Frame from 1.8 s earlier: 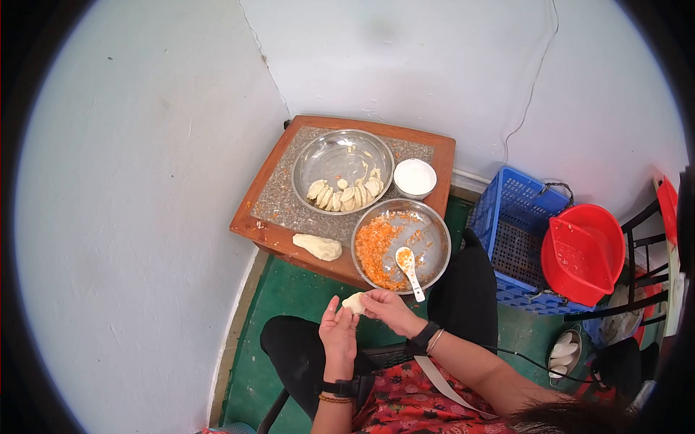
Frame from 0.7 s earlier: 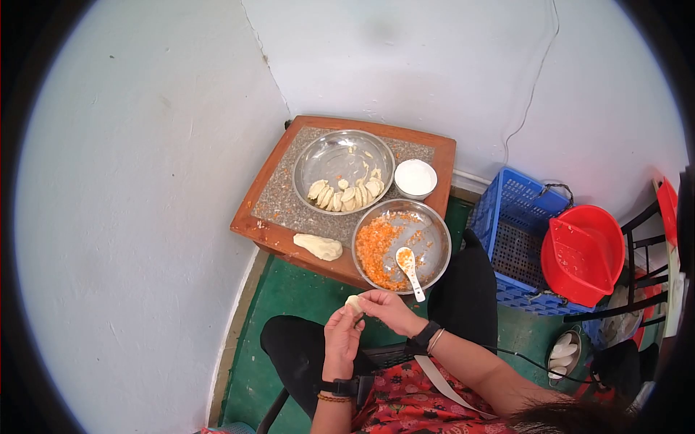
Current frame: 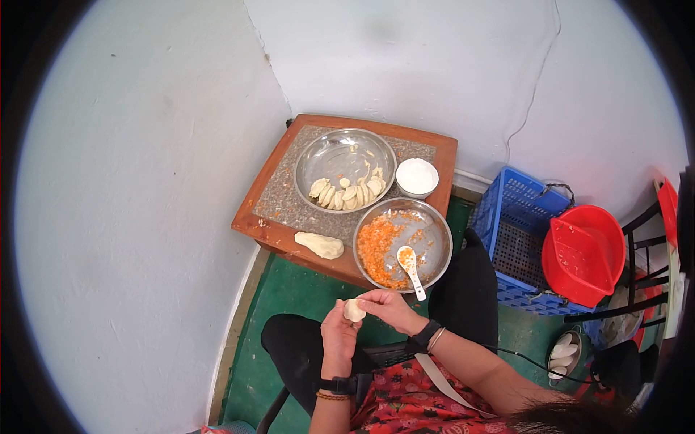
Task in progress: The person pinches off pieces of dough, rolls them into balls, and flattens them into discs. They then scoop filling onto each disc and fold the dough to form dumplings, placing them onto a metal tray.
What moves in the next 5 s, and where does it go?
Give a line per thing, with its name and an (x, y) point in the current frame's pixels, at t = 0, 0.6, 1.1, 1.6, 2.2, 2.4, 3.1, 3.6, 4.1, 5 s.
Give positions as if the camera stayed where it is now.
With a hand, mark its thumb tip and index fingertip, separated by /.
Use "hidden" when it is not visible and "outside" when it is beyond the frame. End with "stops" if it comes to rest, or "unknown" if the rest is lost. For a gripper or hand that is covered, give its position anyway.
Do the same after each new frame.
left hand: (337, 303)/(347, 302) (344, 305)/(351, 305) (340, 305)/(350, 300) (339, 305)/(342, 298) (348, 307)/(347, 297) (349, 307)/(348, 296) (352, 306)/(350, 300) (350, 307)/(344, 293) (349, 306)/(333, 294) (351, 307)/(326, 290)

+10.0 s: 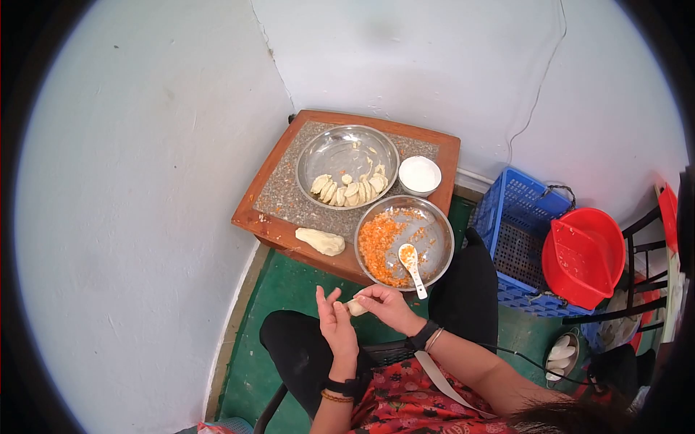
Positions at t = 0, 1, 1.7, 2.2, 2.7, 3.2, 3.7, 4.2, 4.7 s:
left hand: (341, 303)/(319, 290) (336, 300)/(325, 288) (348, 304)/(325, 288) (347, 303)/(333, 290) (337, 301)/(335, 289) (354, 303)/(334, 291) (347, 306)/(329, 290) (346, 302)/(346, 293) (344, 303)/(350, 301)

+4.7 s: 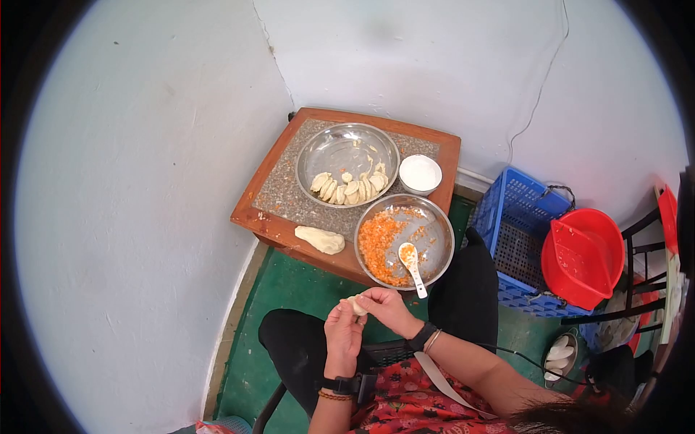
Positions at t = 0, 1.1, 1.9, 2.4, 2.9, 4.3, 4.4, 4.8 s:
small dough wrapper: (357, 305) (356, 309) (361, 305) (357, 307) (362, 301) hidden hidden (377, 321)
left hand: (344, 302)/(350, 300) (337, 299)/(349, 294) (348, 302)/(354, 302) (337, 301)/(349, 298) (356, 310)/(341, 289) (372, 325)/(368, 296) (378, 324)/(376, 297) (373, 311)/(374, 306)
right hand: (360, 298)/(356, 303) (362, 293)/(353, 294) (360, 299)/(356, 299) (360, 298)/(356, 299) (364, 295)/(358, 294) (371, 322)/(367, 319) (373, 321)/(369, 318) (396, 299)/(401, 284)

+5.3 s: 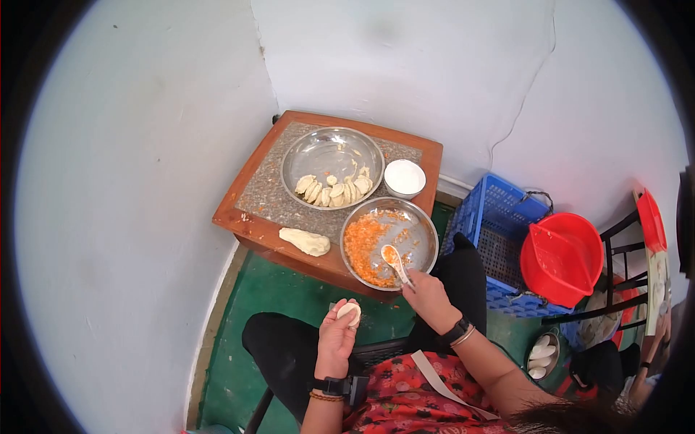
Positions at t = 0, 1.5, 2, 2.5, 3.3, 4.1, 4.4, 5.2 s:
small dough wrapper: (349, 315) (350, 291) (359, 272) (358, 273) (359, 273) (359, 270) (359, 270) (346, 272)
left hand: (351, 311)/(344, 301) (344, 289)/(346, 282) (348, 268)/(356, 260) (355, 262)/(353, 256) (362, 261)/(357, 254) (361, 260)/(356, 254) (355, 259)/(354, 254) (338, 273)/(342, 261)
right hand: (407, 286)/(410, 278) (413, 243)/(404, 248) (399, 273)/(397, 264) (393, 283)/(393, 273) (392, 283)/(393, 272) (390, 288)/(392, 276) (390, 287)/(395, 274) (398, 289)/(393, 279)

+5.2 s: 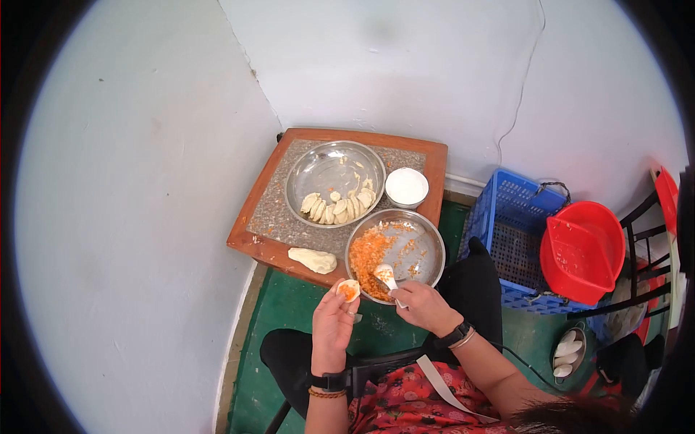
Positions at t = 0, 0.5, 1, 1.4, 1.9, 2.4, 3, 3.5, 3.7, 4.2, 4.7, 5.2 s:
small dough wrapper: (347, 291) (349, 295) (359, 297) (355, 299) (355, 304) (358, 305) (360, 308) (358, 312) (359, 314) (359, 318) stops
left hand: (339, 293)/(343, 281) (342, 300)/(345, 285) (350, 299)/(355, 286) (351, 301)/(353, 288) (346, 301)/(353, 290) (350, 303)/(356, 295) (353, 306)/(358, 297) (354, 308)/(358, 300) (356, 310)/(361, 300) (358, 314)/(358, 300) (355, 313)/(357, 301) (359, 317)/(360, 302)
right hand: (401, 304)/(395, 296) (392, 293)/(392, 280) (376, 294)/(372, 286) (370, 297)/(364, 290) (374, 311)/(366, 297) (373, 309)/(369, 301) (372, 306)/(370, 301) (372, 312)/(367, 307) (373, 311)/(367, 303) (374, 316)/(367, 310) stops

